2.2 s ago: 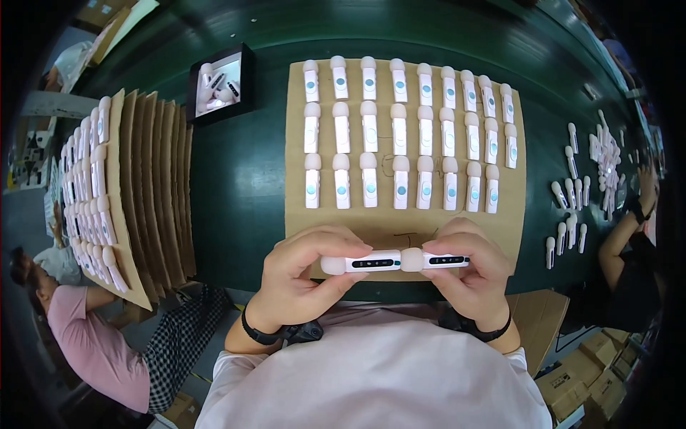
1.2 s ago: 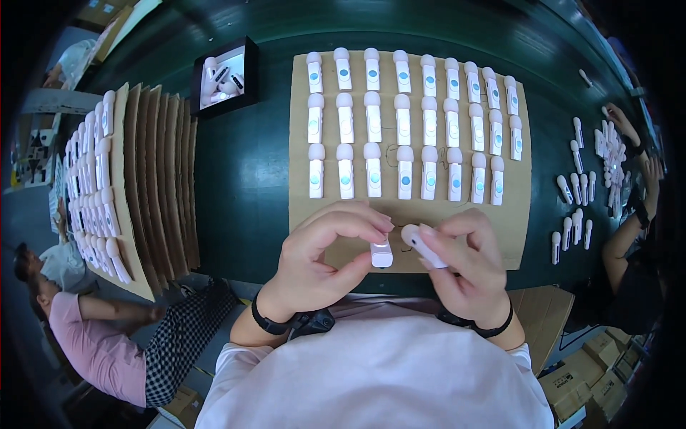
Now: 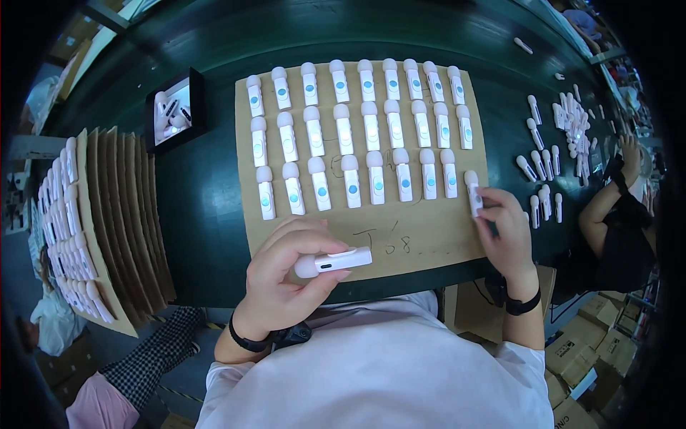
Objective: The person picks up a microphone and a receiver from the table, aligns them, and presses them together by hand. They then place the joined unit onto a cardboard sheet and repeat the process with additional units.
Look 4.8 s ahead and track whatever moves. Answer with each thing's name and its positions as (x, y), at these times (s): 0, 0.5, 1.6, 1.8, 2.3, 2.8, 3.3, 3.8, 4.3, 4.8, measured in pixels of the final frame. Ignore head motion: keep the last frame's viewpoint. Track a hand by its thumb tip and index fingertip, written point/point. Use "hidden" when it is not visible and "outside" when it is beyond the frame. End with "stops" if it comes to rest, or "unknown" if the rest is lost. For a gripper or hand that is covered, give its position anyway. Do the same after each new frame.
pale pink mini microphone: (333, 262) (348, 260) (366, 259) (362, 261) (376, 261) (282, 263) (280, 253) (274, 246) stops
pale pink mini microphone: (474, 193) (470, 172) stops
pale pink mini microphone: (523, 45) (523, 45) (523, 45) (523, 45) (523, 45) (523, 45) (523, 45) (523, 45) (523, 45) outside
left hand: (342, 270)/(339, 249) (352, 268)/(352, 247) (369, 259)/(372, 244) (369, 259)/(370, 243) (364, 258)/(368, 242) (282, 274)/(282, 256) (280, 275)/(282, 258) (274, 273)/(271, 250) (262, 265)/(250, 241) (248, 274)/(233, 256)
right hand: (482, 215)/(485, 207) (479, 197)/(479, 182) (387, 238)/(382, 229) (395, 235)/(377, 227) (414, 254)/(388, 249) (423, 253)/(416, 245) (424, 248)/(417, 242) (465, 235)/(460, 231) (495, 63)/(494, 59) (429, 24)/(428, 17)

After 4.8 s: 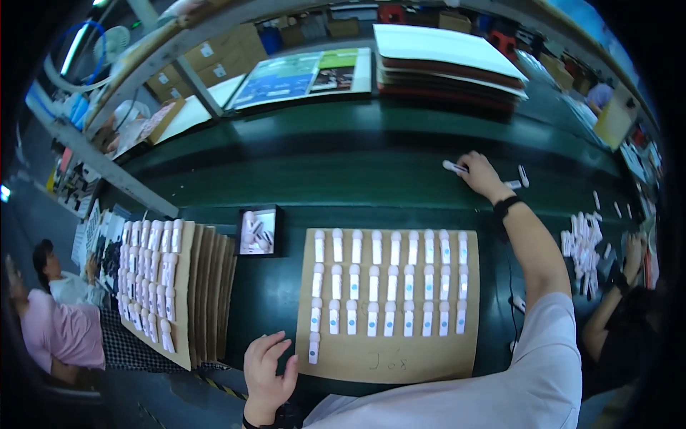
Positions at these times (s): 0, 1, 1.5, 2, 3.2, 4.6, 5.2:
pale pink mini microphone: (456, 168) (441, 401) (352, 410) (356, 402) (352, 383) (338, 348) (338, 348)
left hand: (292, 358)/(287, 344) (310, 353)/(316, 348) (332, 406)/(327, 392) (348, 398)/(347, 386) (349, 385)/(351, 374) (284, 321)/(280, 315) (342, 186)/(338, 177)
right hand: (463, 173)/(462, 165) (438, 391)/(444, 382) (349, 415)/(350, 403) (358, 405)/(355, 398) (364, 390)/(363, 378) (371, 372)/(364, 361) (474, 178)/(465, 166)

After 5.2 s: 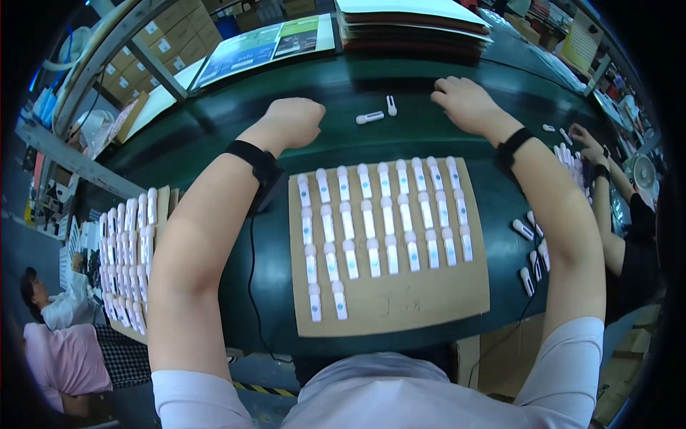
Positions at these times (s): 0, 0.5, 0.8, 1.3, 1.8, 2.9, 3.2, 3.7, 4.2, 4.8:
pale pink mini microphone: (370, 117) (358, 118) (346, 108) (361, 230) (341, 346) (356, 338) (358, 337) (332, 327) (318, 320) (333, 325)
pale pink mini microphone: (391, 105) (384, 110) (399, 109) (473, 231) (410, 333) (410, 328) (411, 326) (394, 314) (365, 298) (357, 293)
left hand: (315, 131)/(310, 123) (350, 130)/(344, 121) (332, 117)/(328, 109) (303, 215)/(300, 195) (329, 345)/(321, 328) (357, 346)/(354, 329) (358, 345)/(355, 329) (337, 337)/(330, 321) (323, 328)/(316, 312) (337, 332)/(329, 317)
right hand: (448, 110)/(437, 99) (391, 110)/(382, 106) (405, 115)/(403, 107) (464, 242)/(461, 224) (405, 346)/(406, 328) (400, 337)/(403, 322) (402, 337)/(405, 319) (402, 319)/(400, 305) (375, 321)/(362, 310) (372, 318)/(364, 301)

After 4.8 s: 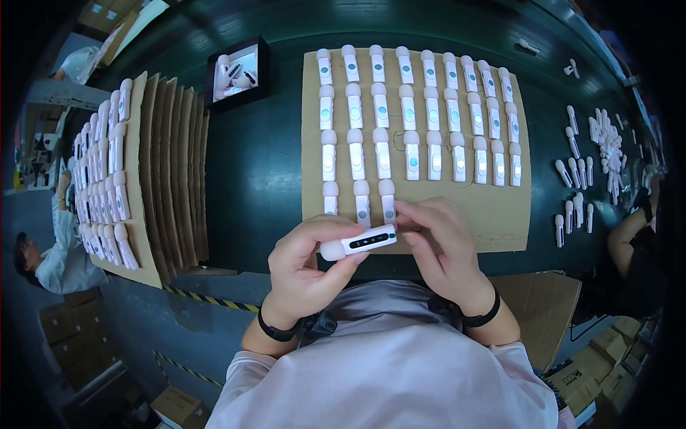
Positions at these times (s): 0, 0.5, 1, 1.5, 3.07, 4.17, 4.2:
pale pink mini microphone: (359, 242) (384, 248) (389, 247) (395, 250) (256, 124) (248, 102) (242, 88)
left hand: (361, 252)/(352, 231) (381, 259)/(378, 236) (387, 258)/(383, 235) (390, 262)/(389, 235) (255, 132)/(246, 121) (238, 111)/(232, 106) (233, 101)/(226, 97)
right hand: (404, 238)/(398, 213) (422, 242)/(403, 220) (427, 240)/(408, 221) (432, 237)/(414, 222) (457, 253)/(447, 243) (471, 274)/(465, 271) (473, 274)/(467, 271)

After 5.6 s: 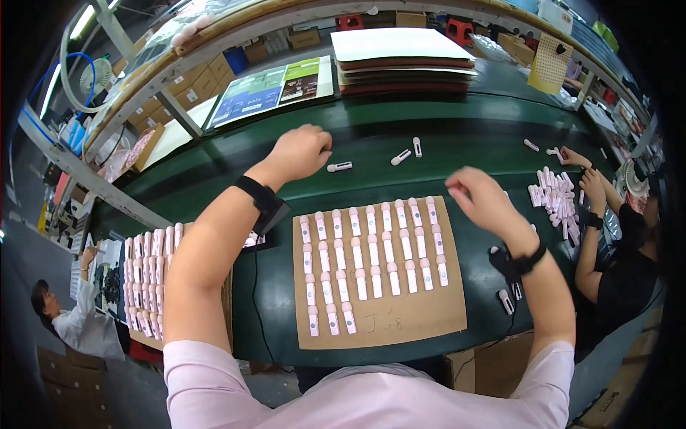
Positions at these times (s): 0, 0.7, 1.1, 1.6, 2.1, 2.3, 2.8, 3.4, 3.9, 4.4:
pale pink mini microphone: (340, 166) (327, 167) (323, 149) (306, 274) (329, 351) (325, 356) (333, 352) (344, 348) (347, 343) (362, 346)
pale pink mini microphone: (401, 157) (385, 164) (447, 173) (466, 226) (385, 347) (365, 355) (363, 347) (377, 337) (378, 335) (368, 339)
pale pink mini microphone: (417, 147) (449, 165) (460, 172) (482, 215) stops
left hand: (325, 154)/(324, 149) (321, 177)/(320, 170) (314, 161)/(313, 158) (297, 277)/(298, 261) (334, 354)/(328, 340) (334, 361)/(328, 350) (338, 359)/(335, 347) (344, 356)/(343, 343) (348, 350)/(350, 337) (360, 351)/(360, 340)
right hand: (456, 194)/(453, 187) (393, 171)/(389, 161) (454, 187)/(458, 178) (476, 237)/(477, 226) (398, 347)/(398, 331) (383, 358)/(382, 344) (379, 355)/(378, 341) (385, 349)/(384, 336) (390, 346)/(391, 332) (380, 346)/(371, 334)

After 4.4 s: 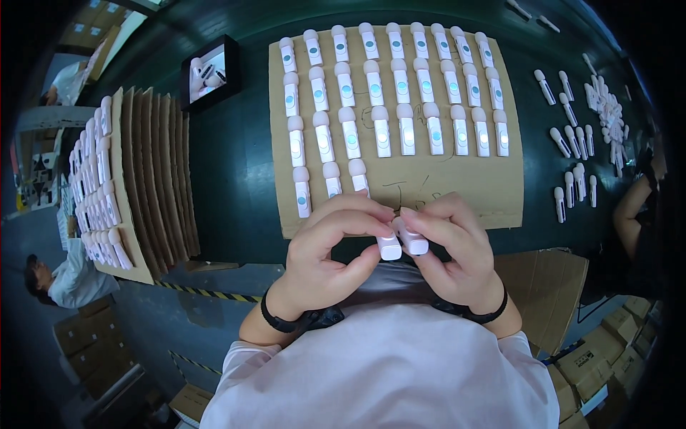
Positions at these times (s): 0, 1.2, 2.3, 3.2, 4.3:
pale pink mini microphone: (388, 243) (388, 191) (385, 185) stops
pale pink mini microphone: (411, 236) (415, 192) (414, 183) stops
pale pink mini microphone: (519, 10) (519, 10) (519, 10) (519, 10) outside
pale pink mini microphone: (549, 24) (549, 24) (549, 24) outside (330, 197)
left hand: (380, 248)/(384, 230) (389, 233)/(395, 224) (331, 218)/(333, 209) (331, 199)/(329, 190) (337, 198)/(328, 178)
right hand: (413, 241)/(405, 221) (427, 229)/(422, 218) (516, 26)/(514, 19) (471, 3)/outside outside

